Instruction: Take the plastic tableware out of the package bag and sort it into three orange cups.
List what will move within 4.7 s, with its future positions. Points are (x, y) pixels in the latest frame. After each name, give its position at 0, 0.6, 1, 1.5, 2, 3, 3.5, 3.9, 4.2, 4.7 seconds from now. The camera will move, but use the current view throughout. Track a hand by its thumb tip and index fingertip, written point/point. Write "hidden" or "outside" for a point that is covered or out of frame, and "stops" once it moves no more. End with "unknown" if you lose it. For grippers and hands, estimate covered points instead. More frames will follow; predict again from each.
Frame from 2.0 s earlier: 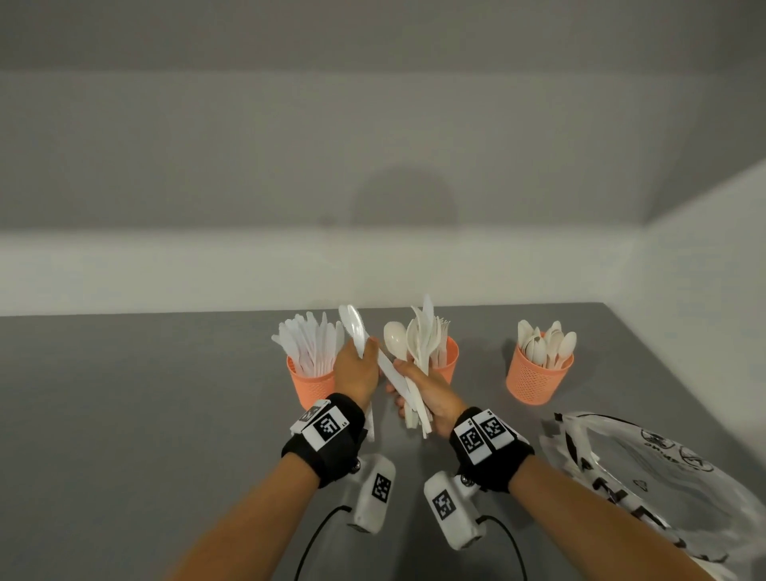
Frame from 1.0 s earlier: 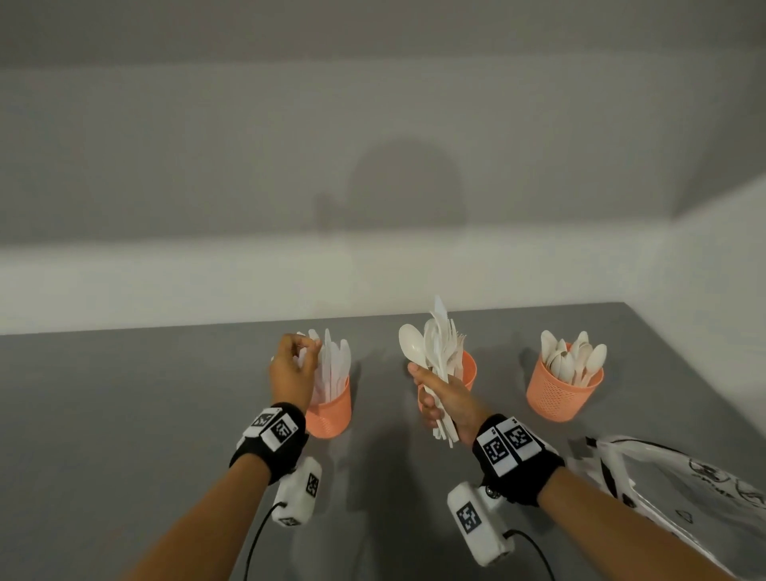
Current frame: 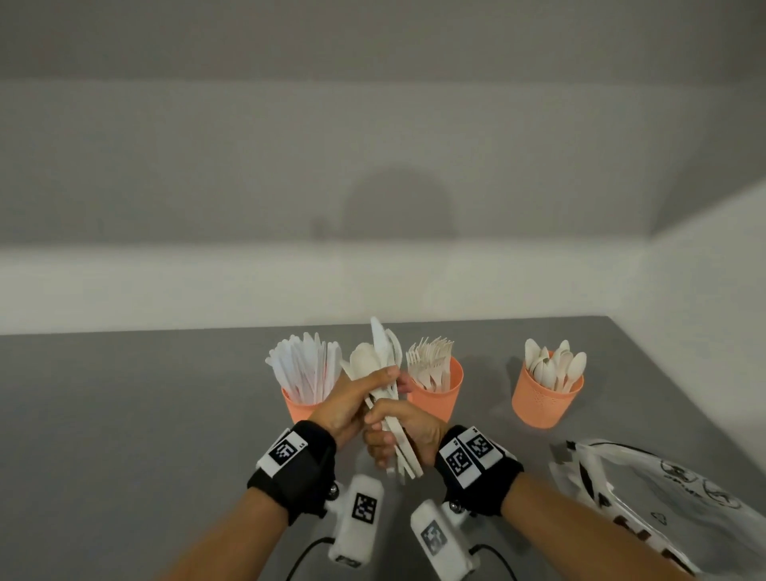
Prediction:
bunch of mixed white plastic cutlery: (388, 393) (409, 399) (411, 408) (418, 408) (408, 395) (413, 394) (431, 408) (433, 410) (436, 406) (450, 406)
white plastic knife: (382, 347) (394, 358) (383, 357) (351, 340) (298, 360) hidden hidden hidden hidden hidden
left hand: (399, 372)/(409, 380) (390, 328)/(389, 334) (373, 322)/(371, 337) (329, 312)/(321, 294) (289, 340)/(292, 325) (396, 365)/(395, 382) (413, 363)/(414, 376) (408, 376)/(417, 402) (407, 360)/(413, 392) (368, 356)/(383, 363)
right hand: (360, 416)/(377, 426) (385, 409)/(384, 408) (387, 399)/(380, 408) (399, 386)/(391, 403) (389, 383)/(384, 390) (398, 380)/(387, 386) (414, 383)/(400, 389) (414, 397)/(405, 412) (420, 391)/(407, 386) (431, 391)/(424, 392)

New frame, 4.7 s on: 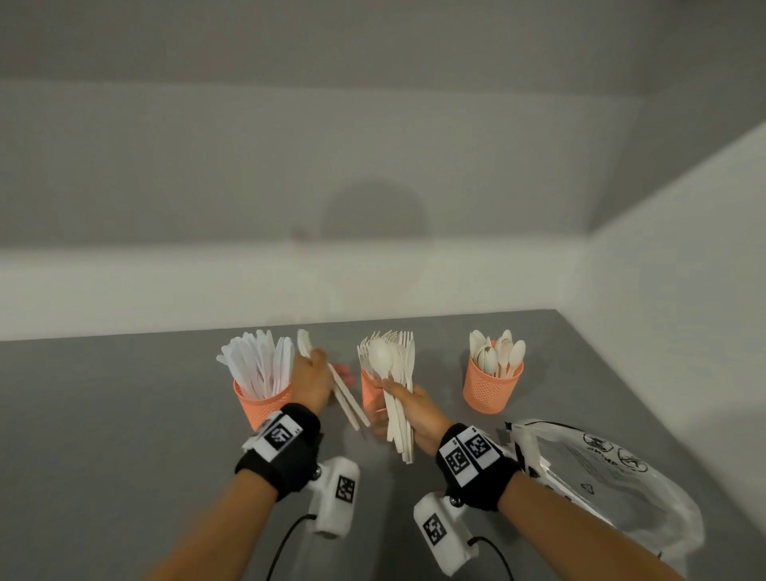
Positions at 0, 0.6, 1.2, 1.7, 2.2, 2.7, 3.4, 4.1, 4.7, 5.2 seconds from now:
bunch of mixed white plastic cutlery: (395, 393) (384, 402) (390, 393) (397, 391) (400, 390) (402, 390) (385, 404) (424, 406) (534, 318) (520, 335)
bunch of white plastic forks: (332, 379) (349, 384) (345, 383) (343, 376) (331, 381) (343, 379) (326, 401) (401, 367) (376, 307) (413, 329)
left hand: (316, 348)/(331, 355) (391, 366)/(384, 363) (374, 351)/(373, 370) (346, 347)/(360, 354) (354, 348)/(353, 357) (350, 353)/(355, 360) (353, 371)/(334, 400) (435, 368)/(422, 372) (386, 277)/(391, 316) (428, 317)/(427, 329)
right hand: (376, 380)/(372, 382) (352, 411)/(367, 421) (371, 367)/(364, 383) (387, 363)/(368, 385) (390, 365)/(370, 386) (388, 369)/(376, 393) (376, 378)/(352, 415) (410, 395)/(398, 390) (526, 300)/(528, 310) (508, 318)/(506, 335)

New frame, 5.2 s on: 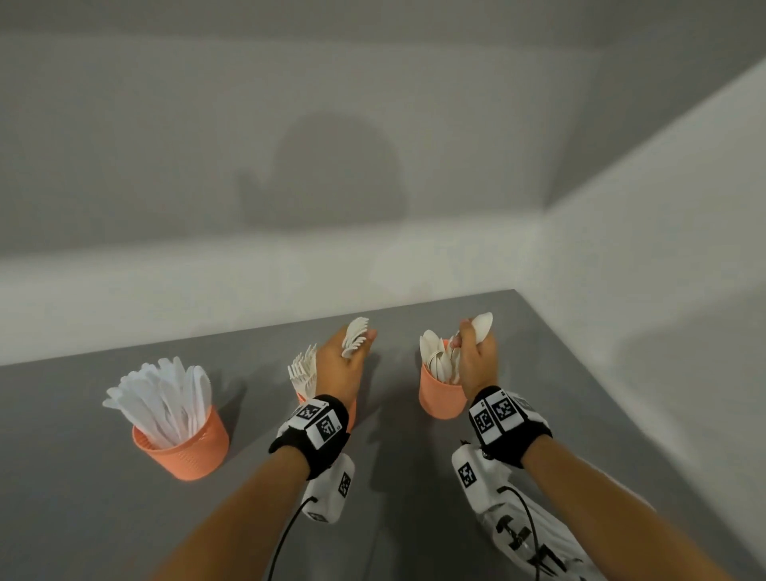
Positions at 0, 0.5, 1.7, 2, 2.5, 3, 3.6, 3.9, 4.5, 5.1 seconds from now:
printed plastic package bag: (545, 529) (545, 529) (545, 529) (545, 529) (545, 529) (573, 538) (555, 538) (548, 529) (538, 535) (534, 533)
bunch of mixed white plastic cutlery: (474, 338) (458, 351) hidden hidden hidden hidden hidden hidden hidden hidden
left hand: (368, 328)/(368, 341) (363, 357)/(354, 351) (373, 367)/(340, 327) (380, 354)/(345, 317) (460, 420)/(462, 409) (510, 502)/(492, 464) (476, 510)/(475, 473) (476, 508)/(471, 469) stops
right hand: (461, 319)/(459, 339) (452, 342)/(457, 336) (417, 347)/(423, 322) (409, 339)/(424, 312) (505, 439)/(508, 460) (543, 546)/(524, 485) (513, 539)/(515, 511) (513, 522)/(509, 466) (506, 533)/(506, 504) (503, 514)/(506, 517)

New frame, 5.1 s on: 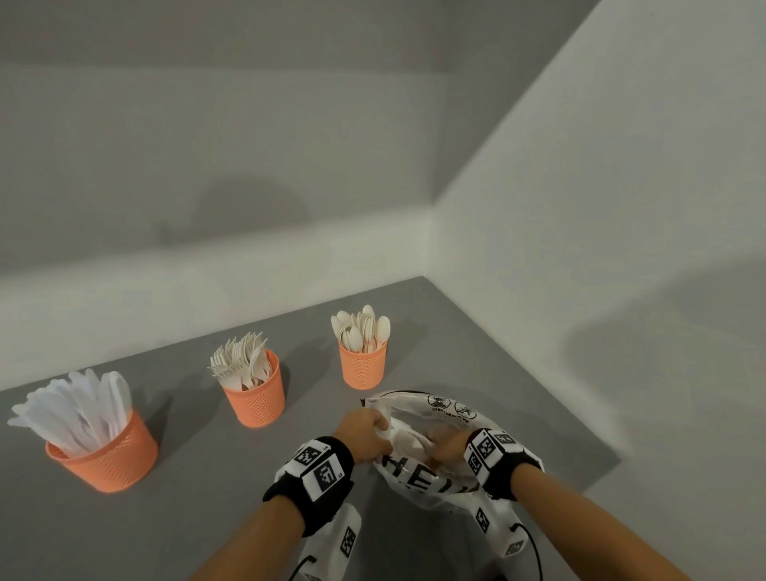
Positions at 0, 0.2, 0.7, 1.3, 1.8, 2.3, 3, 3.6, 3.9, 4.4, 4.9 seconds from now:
printed plastic package bag: (433, 449) (433, 449) (433, 448) (432, 441) (436, 449) (434, 452) (464, 424) stops
bunch of mixed white plastic cutlery: (410, 440) (411, 441) (414, 431) (416, 431) (421, 432) (449, 375) (288, 364) (174, 412) (175, 392) (207, 389) (181, 402)
left hand: (387, 445)/(384, 423) (388, 444)/(385, 422) (389, 442)/(383, 421) (384, 433)/(383, 411) (390, 429)/(388, 440) (407, 429)/(416, 411) (276, 417)/(291, 415) (219, 441)/(219, 447) (182, 432)/(190, 442) (156, 401)/(164, 416) (154, 383)/(148, 410)
right hand: (416, 449)/(422, 454) (421, 468)/(417, 459) (419, 457)/(416, 442) (429, 458)/(430, 460) (426, 457)/(422, 443) (420, 372)/(430, 386) (250, 364)/(257, 378) (139, 411)/(122, 440) (129, 424)/(137, 427) (176, 399)/(183, 403) (153, 414)/(142, 418)

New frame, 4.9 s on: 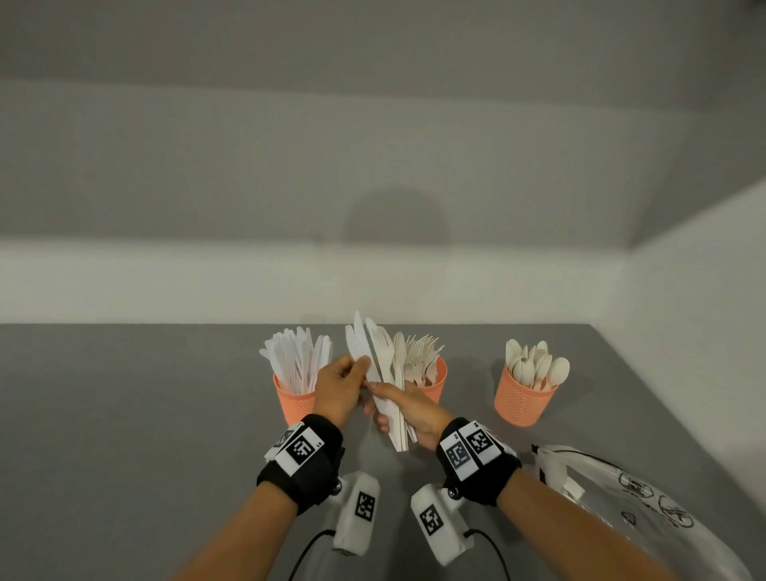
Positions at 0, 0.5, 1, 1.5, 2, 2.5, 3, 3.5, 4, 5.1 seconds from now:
bunch of mixed white plastic cutlery: (385, 381) (408, 387) (408, 380) (415, 390) (415, 389) (416, 381) (412, 373) (404, 363) (406, 363) (440, 375)
bunch of white plastic knives: hidden (338, 354) (362, 372) (347, 353) (371, 360) (375, 366) (274, 312) (289, 337) (292, 350) hidden
left hand: (367, 358)/(363, 378) (328, 329)/(341, 323) (391, 341)/(384, 360) (340, 319)/(357, 322) (399, 355)/(398, 367) (389, 342)/(392, 352) (293, 287)/(299, 319) (312, 322)/(307, 342) (318, 342)/(319, 343) (386, 324)/(402, 327)
right hand: (365, 383)/(358, 384) (384, 394)/(372, 394) (379, 382)/(373, 383) (394, 385)/(383, 376) (388, 379)/(382, 379) (399, 355)/(389, 377) (397, 353)/(384, 366) (400, 340)/(382, 358) (403, 340)/(385, 356) (433, 347)/(408, 366)

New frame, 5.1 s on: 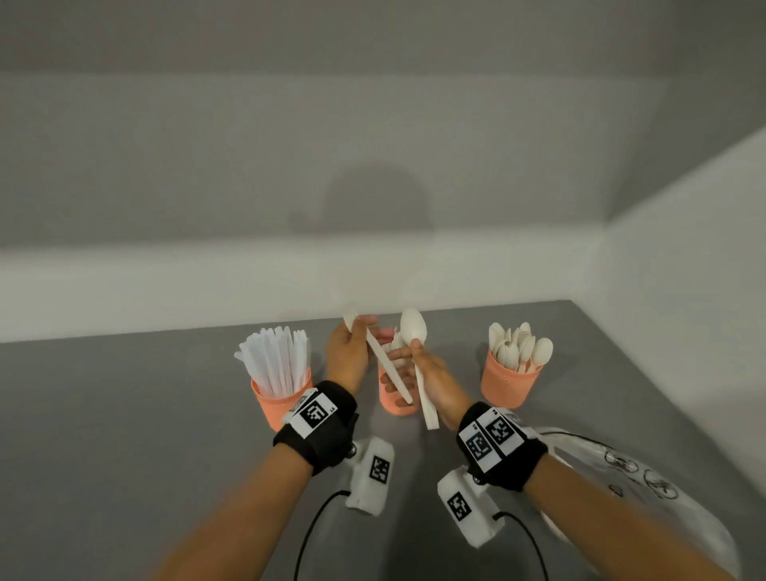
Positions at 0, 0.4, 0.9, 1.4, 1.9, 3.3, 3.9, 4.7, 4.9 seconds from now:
printed plastic package bag: (634, 494) (634, 494) (634, 494) (634, 494) (634, 494) (634, 494) (609, 515) (624, 529) (613, 518)
bunch of mixed white plastic cutlery: (420, 365) (466, 370) (516, 329) (565, 321) (551, 329) hidden hidden hidden hidden
bunch of white plastic forks: (376, 351) (421, 340) (468, 306) (381, 285) (404, 310) hidden hidden hidden hidden
left hand: (362, 318)/(378, 319) (450, 328)/(445, 336) (489, 290)/(487, 297) (386, 266)/(389, 266) (409, 296)/(411, 297) (457, 350)/(419, 315) (555, 435)/(549, 439) (535, 501)/(537, 467) (524, 480)/(524, 447)
right hand: (412, 338)/(387, 359) (453, 347)/(449, 382) (502, 320)/(501, 305) (555, 312)/(560, 312) (539, 321)/(536, 315) (489, 331)/(503, 322) (584, 485)/(584, 484) (563, 505)/(563, 497) (558, 496)/(555, 481)

